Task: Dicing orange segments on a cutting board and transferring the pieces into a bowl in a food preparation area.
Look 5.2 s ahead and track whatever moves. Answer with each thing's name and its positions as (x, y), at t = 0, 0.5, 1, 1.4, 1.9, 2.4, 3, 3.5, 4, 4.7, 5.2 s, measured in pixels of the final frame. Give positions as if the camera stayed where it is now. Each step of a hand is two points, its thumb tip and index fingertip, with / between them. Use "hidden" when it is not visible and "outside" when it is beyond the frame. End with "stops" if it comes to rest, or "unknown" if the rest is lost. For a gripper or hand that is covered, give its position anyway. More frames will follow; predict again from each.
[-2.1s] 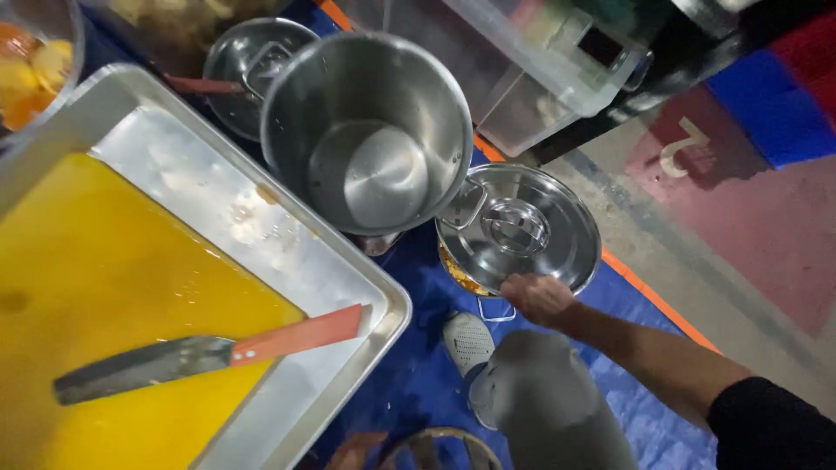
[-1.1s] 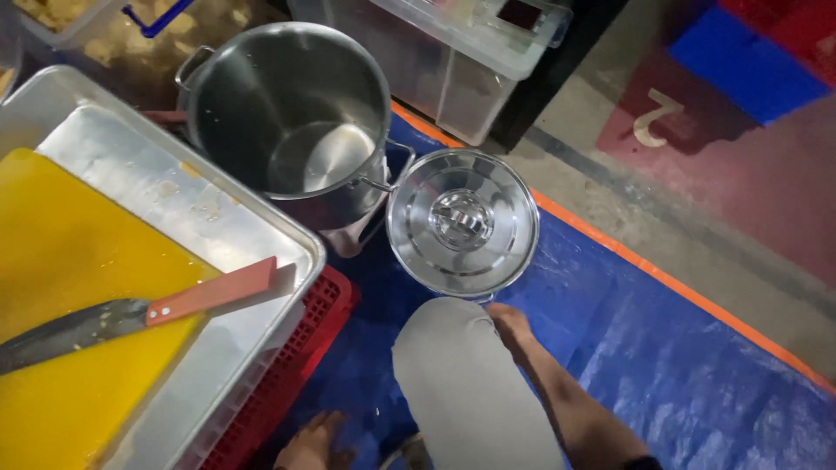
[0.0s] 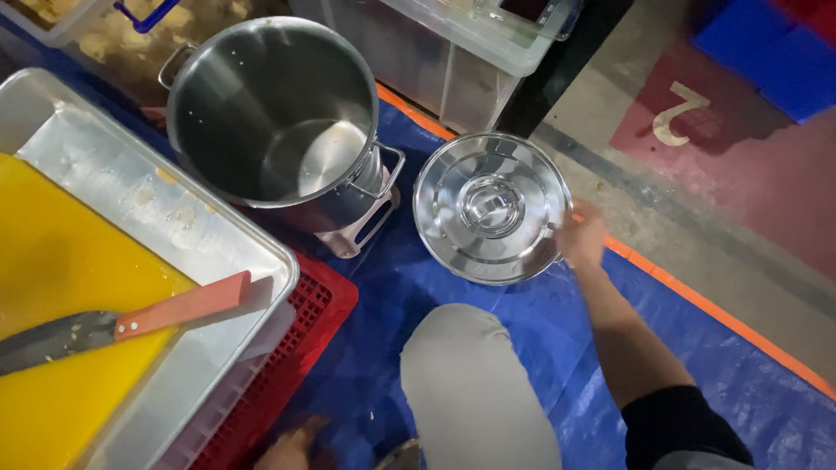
steel pot lid: (492, 208) (462, 174) stops
knife with orange-red handle: (107, 328) (107, 328) (107, 328) (107, 328) (103, 318) (94, 253) (126, 276) (108, 298) (120, 294) (112, 305) (115, 310)
left hand: (331, 458)/(329, 416) (317, 454)/(314, 408) outside outside outside outside outside outside outside outside outside
right hand: (571, 217)/(569, 204) (437, 279)/(442, 285) outside outside (87, 381)/(88, 330) (63, 265)/(66, 245) (164, 268)/(108, 255) (142, 300)/(85, 282) (153, 296)/(93, 279) (131, 303)/(88, 284) (117, 339)/(93, 293)

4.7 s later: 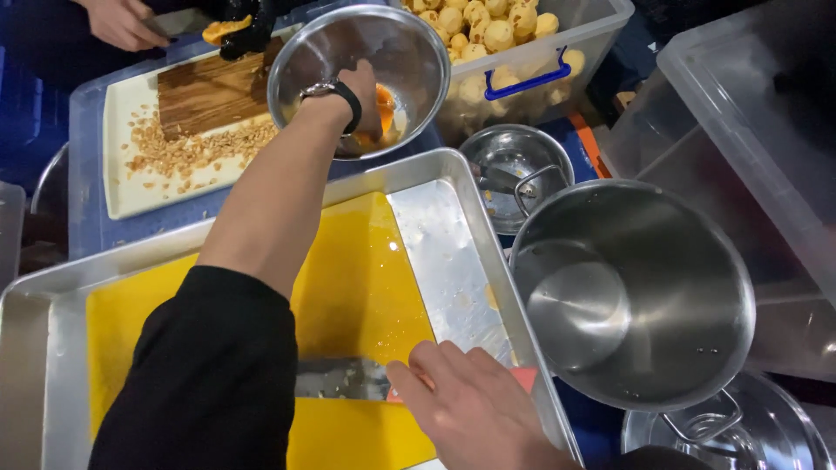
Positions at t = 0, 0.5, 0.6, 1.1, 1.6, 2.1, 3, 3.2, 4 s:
knife with orange-red handle: (381, 381) (381, 385) (379, 387) (382, 386) (422, 375) (362, 400) (363, 439) (369, 440) (326, 441)
peeled orange slice: hidden hidden hidden hidden (314, 149) (163, 346) (293, 358) (288, 366) (298, 348)
peeled orange slice: hidden hidden hidden hidden (326, 97) (173, 296) stops
orange end piece with pale pith: hidden hidden hidden hidden (256, 147) (125, 361) (112, 359) stops
left hand: (386, 145)/(366, 81) (389, 125)/(375, 80) (394, 132)/(381, 96) (394, 148)/(387, 110) (343, 137)/(325, 125) (190, 332)/(159, 297) (301, 365)/(281, 349) (307, 380)/(289, 350) (310, 367)/(309, 349)
right hand: (419, 424)/(392, 373) (391, 451)/(390, 383) (390, 450)/(390, 383) (434, 414)/(403, 380) (445, 411)/(433, 379) (375, 451)/(383, 391) outside/(375, 429) outside/(377, 430) outside/(343, 461)

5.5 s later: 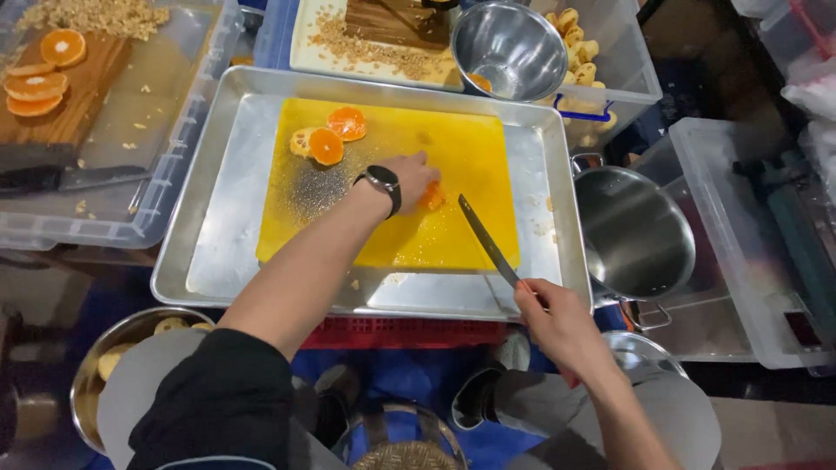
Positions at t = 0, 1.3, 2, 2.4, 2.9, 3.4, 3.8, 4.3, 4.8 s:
knife with orange-red handle: (513, 279) (492, 265) (479, 256) (465, 237) (468, 241) (456, 246) (452, 238) (435, 233) (503, 285)
peeled orange slice: (431, 195) (437, 184) (439, 184) (452, 178) stops
peeled orange slice: (325, 146) (325, 146) (325, 146) (325, 146) (372, 171) (408, 186) (413, 187) stops
left hand: (420, 194)/(433, 186) (438, 198)/(431, 182) (431, 200)/(424, 189) (409, 178)/(407, 170) (369, 170)/(364, 155) (404, 188)/(397, 178) (405, 189)/(399, 178) (397, 187)/(393, 183) (399, 187)/(415, 164)
right hand: (515, 292)/(510, 288) (486, 271)/(486, 286) (468, 263)/(472, 280) (461, 246)/(460, 251) (466, 248)/(468, 245) (456, 253)/(455, 256) (450, 246)/(454, 260) (435, 241)/(439, 249) (503, 299)/(504, 298)

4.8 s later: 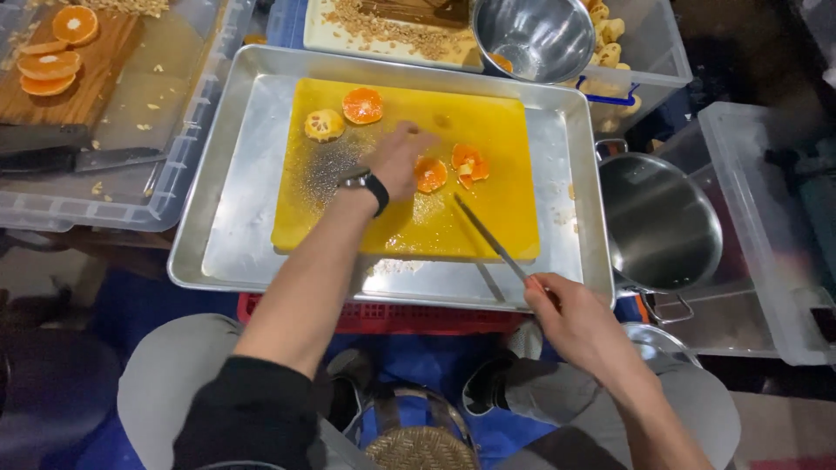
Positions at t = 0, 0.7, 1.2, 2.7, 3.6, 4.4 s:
knife with orange-red handle: (521, 274) (484, 215) (459, 198) (461, 218) (471, 216) (463, 222)
peeled orange slice: (430, 174) (431, 161) (431, 162) (456, 149) stops
peeled orange slice: (363, 106) (363, 106) (363, 106) (363, 106) (405, 151) (417, 160)
left hand: (413, 171)/(430, 148) (438, 181)/(421, 152) (435, 178)/(428, 154) (391, 150)/(394, 127) (400, 170)/(396, 141) (422, 183)/(418, 162)
right hand: (522, 289)/(521, 287) (483, 226)/(481, 223) (461, 204)/(460, 221) (463, 229)/(460, 235) (473, 222)/(473, 223) (464, 230)/(463, 230)

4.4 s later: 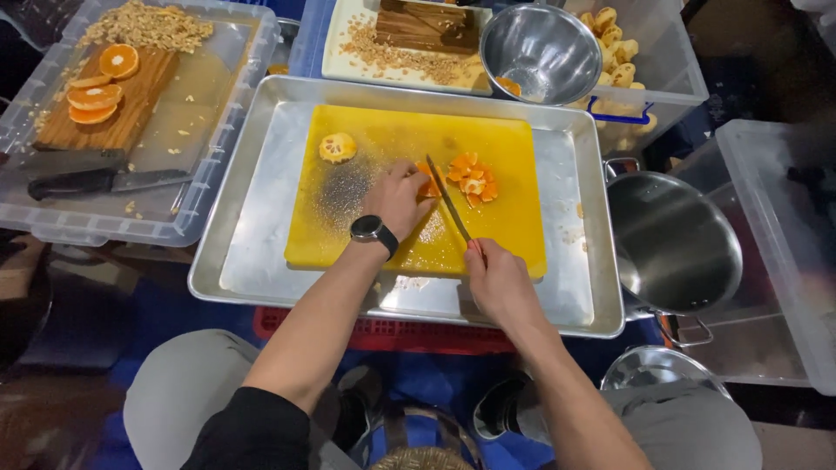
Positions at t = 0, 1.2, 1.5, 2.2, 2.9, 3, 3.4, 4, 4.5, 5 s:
knife with orange-red handle: (469, 240) (439, 209) (481, 261) (488, 255) (460, 234) (452, 217) (471, 239) (443, 215) (465, 238) (475, 234)
peeled orange slice: (427, 180) (430, 181) (429, 181) (437, 196) (434, 186) (434, 185) (432, 185) (427, 188) (417, 191) (452, 178)
left hand: (431, 202)/(428, 182) (424, 198)/(421, 188) (423, 202)/(420, 186) (434, 221)/(424, 196) (434, 204)/(427, 184) (435, 204)/(427, 185) (438, 204)/(422, 187) (427, 208)/(420, 190) (421, 198)/(419, 187) (347, 161)/(333, 136)
right hand: (469, 248)/(469, 249) (441, 219)/(444, 231) (479, 270)/(478, 278) (487, 261)/(484, 265) (458, 239)/(460, 246) (454, 226)/(455, 237) (473, 245)/(471, 261) (446, 224)/(449, 237) (466, 244)/(464, 256) (478, 242)/(475, 249)

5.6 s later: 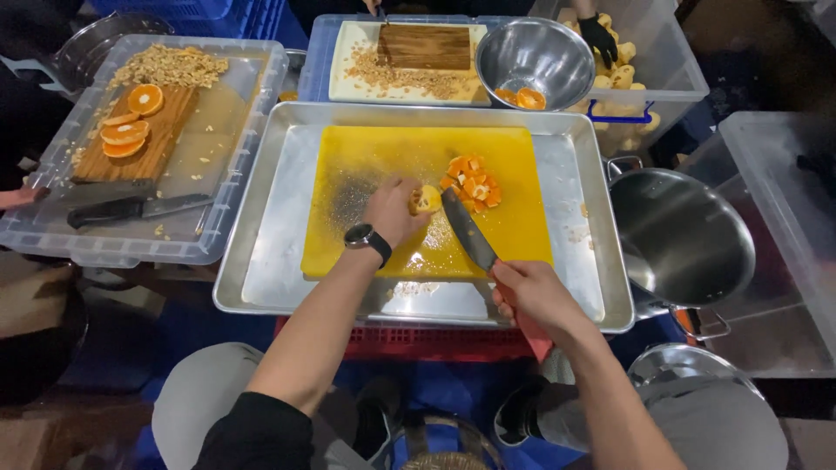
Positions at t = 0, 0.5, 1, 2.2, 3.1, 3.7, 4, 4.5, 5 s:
knife with orange-red handle: (492, 266) (473, 252) (458, 248) (436, 234) (485, 265) (464, 257) (452, 239) (460, 267) (470, 270)
left hand: (425, 219)/(418, 192) (409, 200)/(401, 195) (407, 201)/(398, 191) (400, 200)/(396, 197) (428, 223)/(423, 196) (430, 220)/(426, 200) (432, 218)/(424, 200) (426, 224)/(417, 207) (426, 224)/(417, 212)
right hand: (493, 268)/(483, 276) (479, 254)/(472, 263) (457, 253)/(459, 263) (435, 242)/(441, 257) (487, 273)/(487, 274) (464, 260)/(465, 272) (456, 244)/(456, 263) (463, 268)/(464, 286) (466, 277)/(468, 291)

